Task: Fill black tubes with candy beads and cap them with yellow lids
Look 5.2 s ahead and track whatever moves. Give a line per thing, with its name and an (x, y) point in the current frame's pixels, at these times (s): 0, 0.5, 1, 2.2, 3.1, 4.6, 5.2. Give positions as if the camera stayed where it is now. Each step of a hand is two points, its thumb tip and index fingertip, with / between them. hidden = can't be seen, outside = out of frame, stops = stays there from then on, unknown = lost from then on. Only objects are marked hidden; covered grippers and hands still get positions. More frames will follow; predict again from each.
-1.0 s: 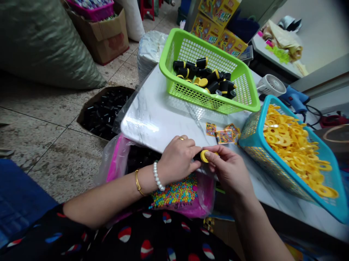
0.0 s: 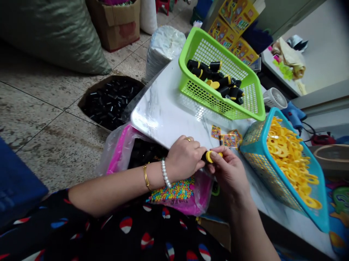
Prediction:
black tube: hidden hidden hidden hidden (183, 176) (207, 149) (203, 150)
left hand: (205, 161)/(201, 156) (211, 161)/(212, 151) (212, 161)/(214, 152) (209, 153)/(206, 129) (209, 154)/(208, 150) (204, 154)/(211, 147) (202, 157)/(209, 149)

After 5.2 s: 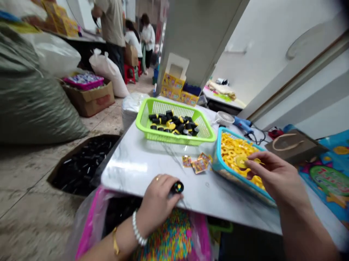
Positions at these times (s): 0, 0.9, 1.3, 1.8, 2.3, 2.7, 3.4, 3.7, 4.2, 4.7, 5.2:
yellow lid: (243, 162) (181, 188) (180, 190) (181, 190) (182, 190) (180, 187) hidden hidden hidden hidden hidden
yellow lid: hidden hidden hidden hidden hidden hidden hidden hidden hidden (208, 246) (203, 239)
left hand: (179, 196)/(181, 186) (183, 197)/(184, 178) (182, 196)/(185, 183) (183, 198)/(184, 187) (183, 201)/(184, 189) (180, 196)/(184, 182) (178, 194)/(179, 170) (179, 194)/(181, 175) (180, 202)/(182, 183) (175, 193)/(177, 178) (174, 196)/(178, 181)
right hand: (239, 166)/(241, 163) (180, 186)/(184, 185) (179, 186)/(183, 188) (184, 188)/(183, 187) (189, 183)/(187, 184) (175, 189)/(181, 186) (217, 134)/(219, 126) (225, 153)/(235, 153) unknown

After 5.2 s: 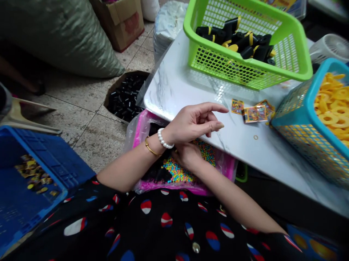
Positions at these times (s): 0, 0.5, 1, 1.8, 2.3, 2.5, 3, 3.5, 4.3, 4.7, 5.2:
black tube: hidden hidden (220, 151) (217, 123) (217, 119) (216, 119) (214, 123) (212, 124) (213, 125) (216, 125) (215, 124)
yellow lid: (246, 172) (240, 167) (235, 162) (234, 130) (224, 121) (236, 116) (221, 120) stops
left hand: (222, 127)/(229, 114) (223, 130)/(231, 116) (217, 165)/(239, 137) (221, 134)/(226, 115) (216, 126)/(225, 113) (216, 126)/(222, 116) (219, 131)/(219, 122) (215, 128)/(215, 124) (213, 128)/(215, 125) (217, 130)/(216, 126) (219, 125)/(214, 127)
right hand: (174, 152)/(171, 144) (191, 160)/(185, 153) (214, 158)/(217, 146) (238, 131)/(230, 122) (221, 129)/(218, 113) (236, 120)/(232, 113) (223, 113)/(222, 117) (221, 124)/(222, 118) (222, 130)/(218, 112) (221, 128)/(222, 116) (215, 128)/(221, 122)

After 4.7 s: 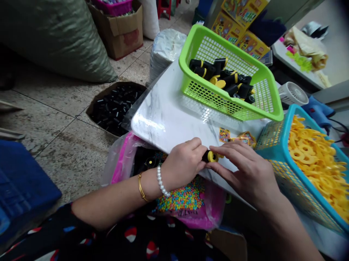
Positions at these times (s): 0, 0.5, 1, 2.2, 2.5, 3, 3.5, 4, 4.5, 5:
yellow lid: (211, 157) (210, 155) (208, 154) (218, 158) (213, 158) (213, 160) (214, 158) (213, 159) (210, 158) (209, 157)
left hand: (207, 161)/(206, 156) (209, 158)/(204, 158) (207, 156)/(204, 157) (210, 162)/(213, 155) (209, 164)/(210, 156) (214, 159)/(215, 155) (215, 167)/(219, 155) (216, 165)/(219, 160) (211, 164)/(213, 161) (208, 164)/(212, 162)
right hand: (211, 163)/(213, 150) (205, 161)/(212, 155) (207, 161)/(208, 150) (217, 163)/(216, 155) (213, 165)/(215, 161) (212, 164)/(218, 166) (229, 174)/(224, 157) (228, 170)/(220, 147) (215, 164)/(210, 151) (209, 161)/(211, 154)

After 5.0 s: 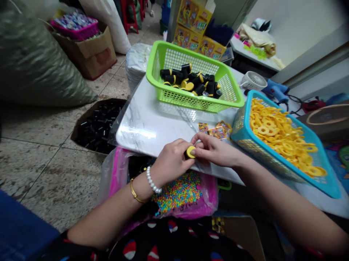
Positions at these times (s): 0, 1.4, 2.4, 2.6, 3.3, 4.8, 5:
black tube: (187, 154) (209, 108) hidden hidden hidden hidden hidden
yellow lid: (191, 152) (218, 106) hidden hidden hidden hidden hidden
black tube: hidden hidden (167, 196) (178, 187) (194, 191) (192, 148) (191, 150)
yellow lid: hidden hidden hidden hidden hidden (240, 129) (198, 148)
left hand: (192, 158)/(195, 156) (195, 163)/(190, 138) (192, 153)/(189, 150) (192, 154)/(189, 150) (198, 186)/(195, 163) (196, 155)/(194, 146) (195, 156)/(195, 146)
right hand: (190, 155)/(193, 149) (214, 115)/(212, 104) (170, 199)/(163, 193) (180, 188)/(174, 183) (197, 197)/(193, 186) (240, 147)/(232, 143) (204, 157)/(200, 153)

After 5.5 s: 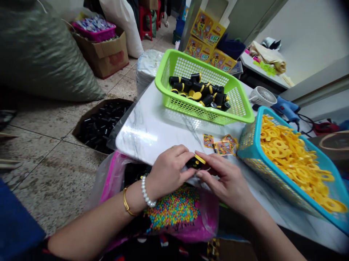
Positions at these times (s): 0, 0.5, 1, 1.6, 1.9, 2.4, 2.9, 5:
left hand: (198, 169)/(197, 159) (198, 172)/(197, 161) (199, 171)/(196, 162) (195, 162)/(194, 163) (199, 165)/(201, 158) (200, 171)/(202, 159) (196, 172)/(199, 163) (191, 164)/(195, 161)
right hand: (203, 171)/(198, 155) (203, 172)/(196, 159) (200, 171)/(199, 162) (197, 170)/(200, 165) (198, 169)/(197, 162) (210, 166)/(206, 164) (201, 161)/(202, 158) (171, 187)/(151, 182)

